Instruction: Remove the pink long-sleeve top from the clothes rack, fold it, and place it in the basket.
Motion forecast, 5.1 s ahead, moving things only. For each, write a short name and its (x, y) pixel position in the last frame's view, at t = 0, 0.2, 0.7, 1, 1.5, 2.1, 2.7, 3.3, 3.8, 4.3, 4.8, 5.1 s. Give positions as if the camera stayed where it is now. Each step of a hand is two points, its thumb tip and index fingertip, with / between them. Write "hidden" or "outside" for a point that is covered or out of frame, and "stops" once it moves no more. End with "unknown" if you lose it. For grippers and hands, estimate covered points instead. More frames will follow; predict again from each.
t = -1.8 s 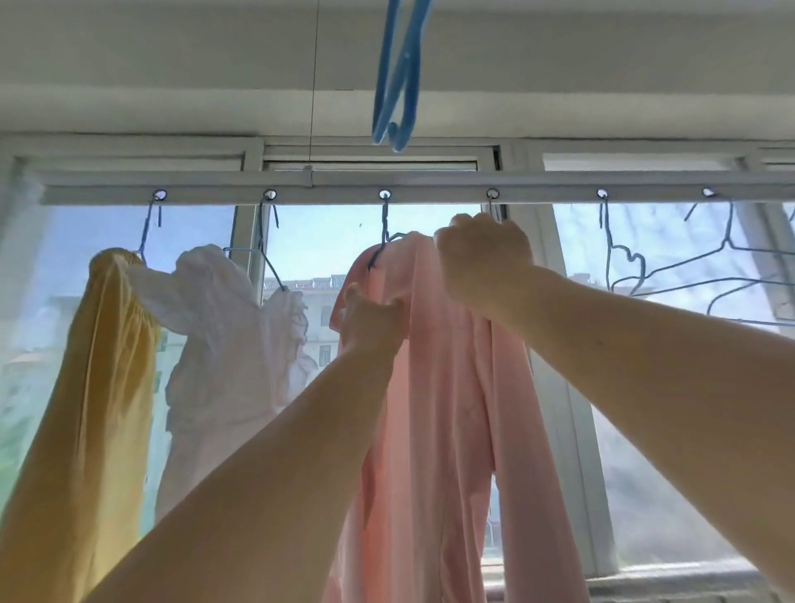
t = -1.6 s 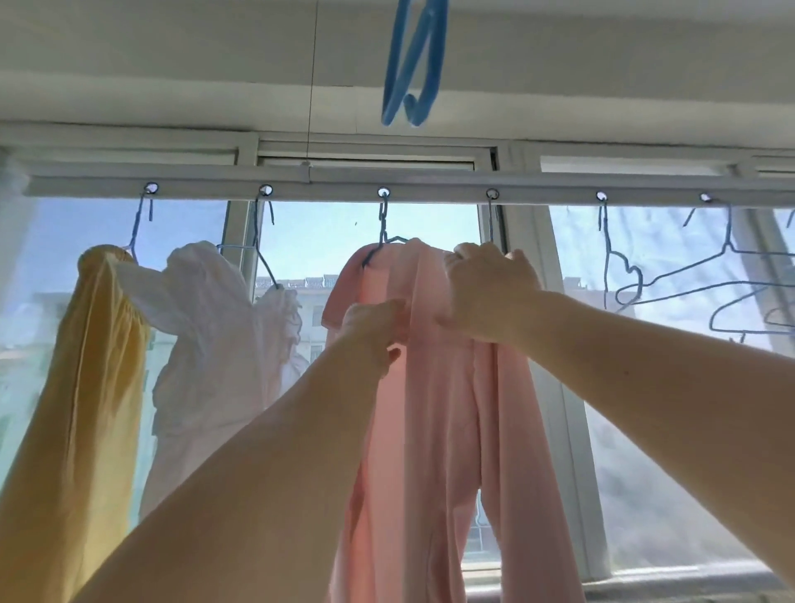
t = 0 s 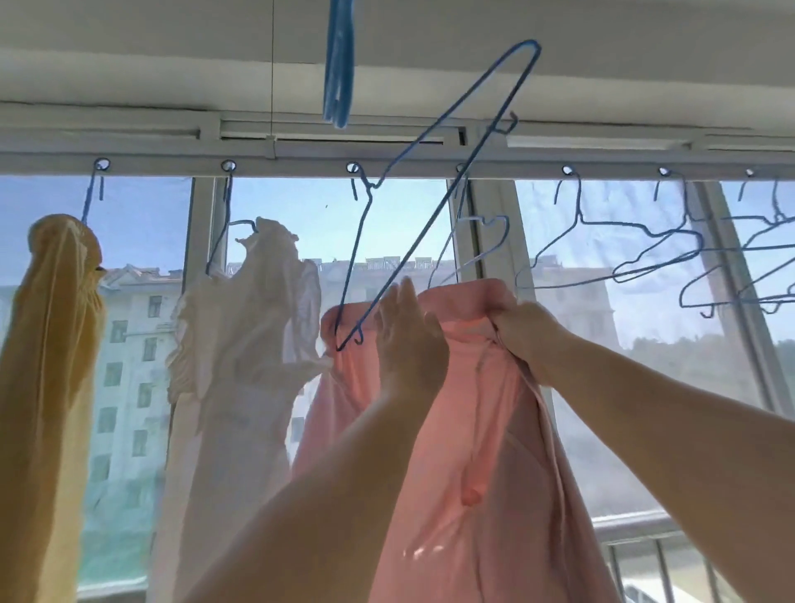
pink long-sleeve top: (472, 460) (506, 537) outside outside outside outside outside outside outside outside outside outside
left hand: (427, 313)/(408, 274) (464, 397)/(445, 380) outside outside outside outside outside outside outside outside outside outside
right hand: (483, 316)/(482, 324) (474, 377)/(469, 379) (544, 526)/(527, 555) outside outside outside outside outside outside outside outside outside

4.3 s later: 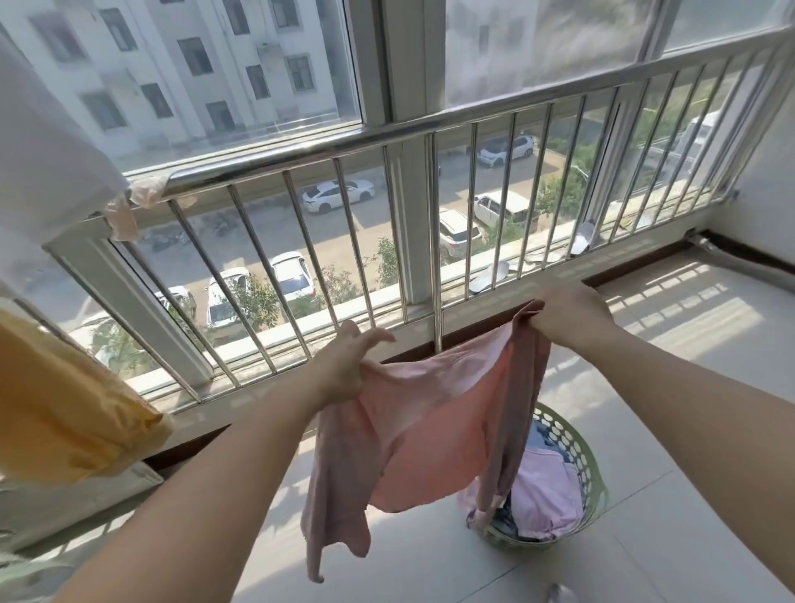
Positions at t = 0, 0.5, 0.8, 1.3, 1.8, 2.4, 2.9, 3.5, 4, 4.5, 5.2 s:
pink long-sleeve top: (429, 429) (460, 401) (464, 388) (459, 424) (462, 406) (448, 386) (471, 413) (465, 404) (470, 374) (472, 397) (503, 354)
left hand: (360, 372)/(396, 337) (408, 336)/(404, 332) (347, 302)/(353, 316) (452, 336)/(432, 311) (451, 319)/(455, 328) (422, 295)/(426, 296) (373, 387)/(384, 382) (388, 304)/(392, 306) (372, 304)/(378, 305) (415, 353)/(403, 342) (436, 282)/(442, 288)
right hand: (537, 306)/(542, 310) (530, 287)/(531, 288) (519, 296)/(526, 310) (471, 308)/(484, 325) (490, 378)/(498, 369) (479, 306)/(481, 315) (521, 290)/(512, 303) (518, 342)/(526, 339) (552, 286)/(547, 288) (531, 291)/(528, 289) (565, 251)/(566, 262)

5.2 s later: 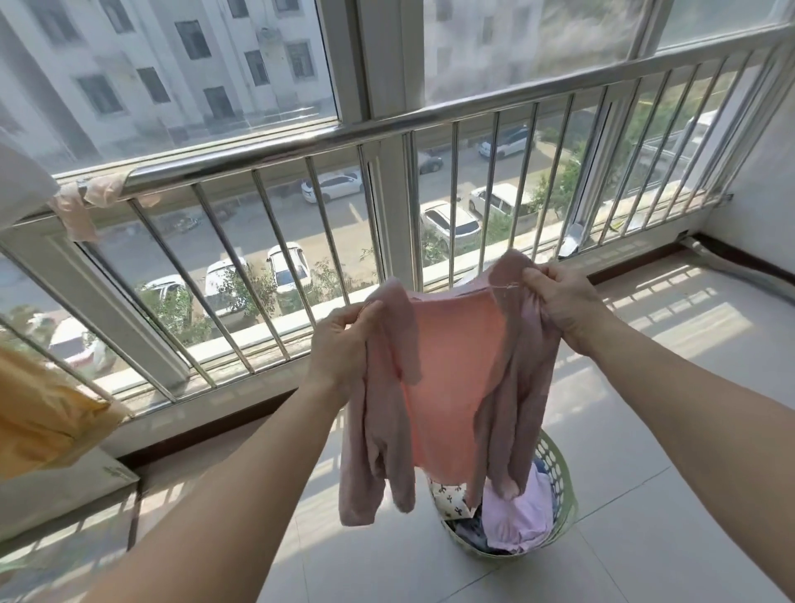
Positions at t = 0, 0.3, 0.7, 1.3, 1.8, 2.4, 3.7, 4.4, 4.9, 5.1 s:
pink long-sleeve top: (451, 379) (486, 341) (515, 340) (550, 356) (552, 346) (561, 386) (580, 363) (556, 336) (550, 348) (540, 356)
left hand: (380, 302)/(386, 309) (413, 273)/(420, 285) (454, 273)/(456, 282) (486, 268)/(490, 278) (504, 269)/(503, 277) (536, 266)/(549, 270) (570, 276)/(569, 261) (568, 265)/(558, 250) (523, 287)/(535, 273) (507, 301)/(521, 285)
right hand: (522, 269)/(522, 281) (528, 255)/(531, 259) (530, 275)/(534, 272) (589, 241)/(590, 247) (551, 274)/(566, 275) (542, 255)/(542, 267) (574, 319)/(565, 290) (562, 298)/(563, 294) (556, 318)/(550, 302) (547, 324)/(542, 309)

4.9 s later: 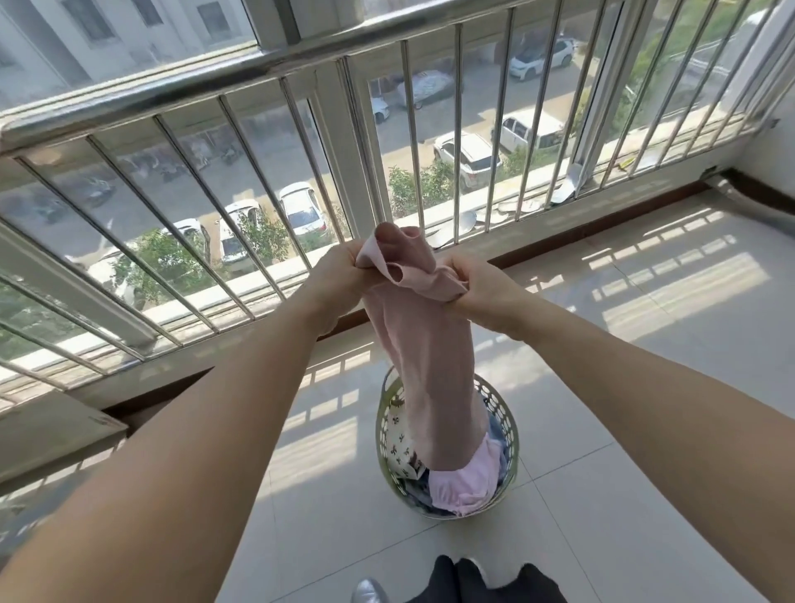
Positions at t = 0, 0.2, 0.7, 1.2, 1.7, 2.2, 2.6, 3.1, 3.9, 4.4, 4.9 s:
pink long-sleeve top: (429, 348) (426, 350) (441, 324) (449, 349) (450, 435) (467, 352) (471, 395) (475, 409) (467, 415) stops
left hand: (400, 275)/(409, 259) (395, 287)/(410, 268) (431, 280)/(447, 259) (447, 307)/(458, 297) (444, 414)/(455, 408) (463, 318)/(465, 310) (469, 385)/(473, 379) (472, 396)/(473, 394) (466, 448)/(465, 410) (464, 461)/(459, 425) (467, 456)/(462, 425)
right hand: (446, 310)/(441, 290) (443, 315)/(439, 296) (463, 305)/(458, 285) (474, 343)/(470, 319) (466, 446)/(459, 434) (482, 342)/(470, 327) (486, 411)/(480, 399) (495, 422)/(491, 416) (469, 448)/(467, 416) (465, 460)/(463, 427) (466, 459)/(466, 427)

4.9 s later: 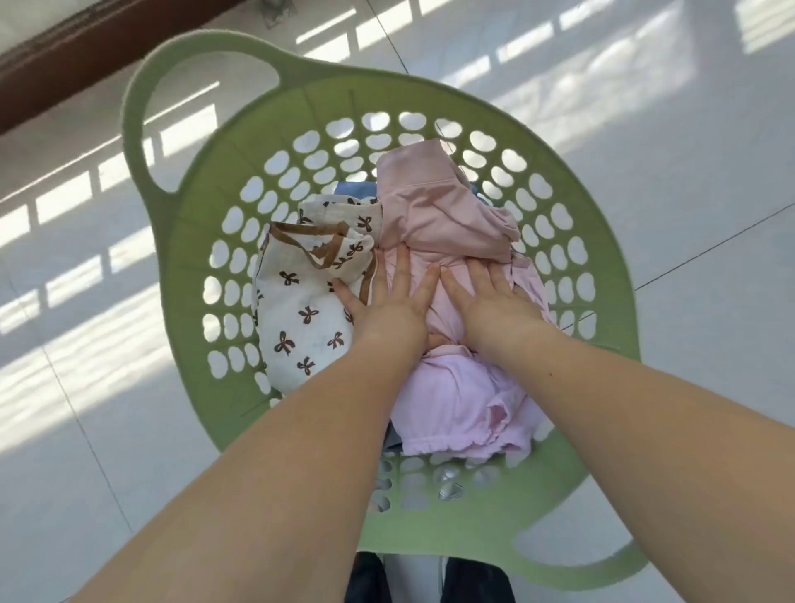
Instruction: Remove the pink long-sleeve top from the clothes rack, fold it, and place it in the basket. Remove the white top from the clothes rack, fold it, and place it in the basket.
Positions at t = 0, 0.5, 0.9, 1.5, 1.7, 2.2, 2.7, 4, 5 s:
pink long-sleeve top: (441, 242) (457, 246) (493, 324) stops
left hand: (452, 329)/(436, 258) (435, 383)/(454, 248) unknown
right hand: (448, 333)/(444, 260) (528, 393)/(501, 305) unknown

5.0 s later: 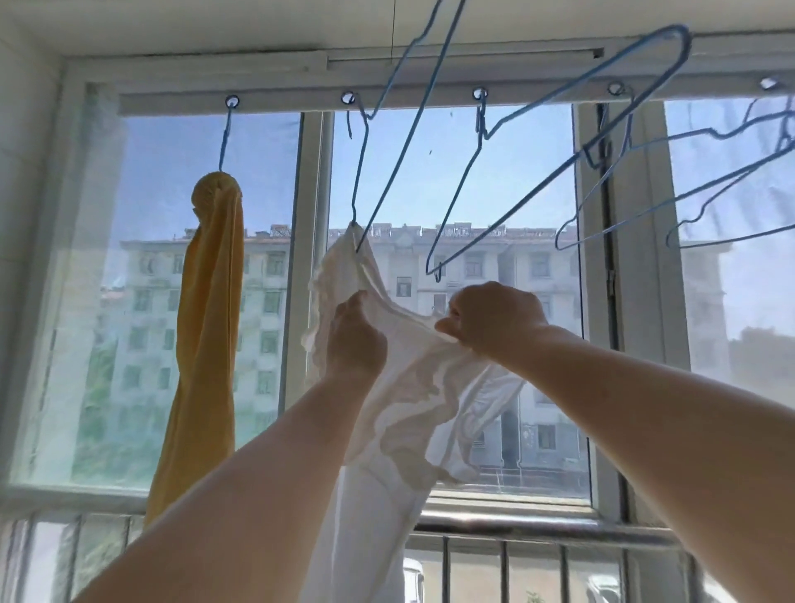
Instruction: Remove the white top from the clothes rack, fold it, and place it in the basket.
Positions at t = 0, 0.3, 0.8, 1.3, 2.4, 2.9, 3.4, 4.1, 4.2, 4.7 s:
white ruffled top: (391, 429) (381, 418) (391, 405) (413, 462) outside outside hidden outside outside outside
left hand: (354, 323)/(356, 283) (345, 261)/(346, 241) (368, 226)/(376, 239) (367, 306)/(371, 320) outside outside outside outside outside outside
right hand: (437, 311)/(461, 322) (429, 299)/(451, 307) (405, 291)/(423, 298) (427, 332)/(450, 341) outside outside outside outside outside unknown

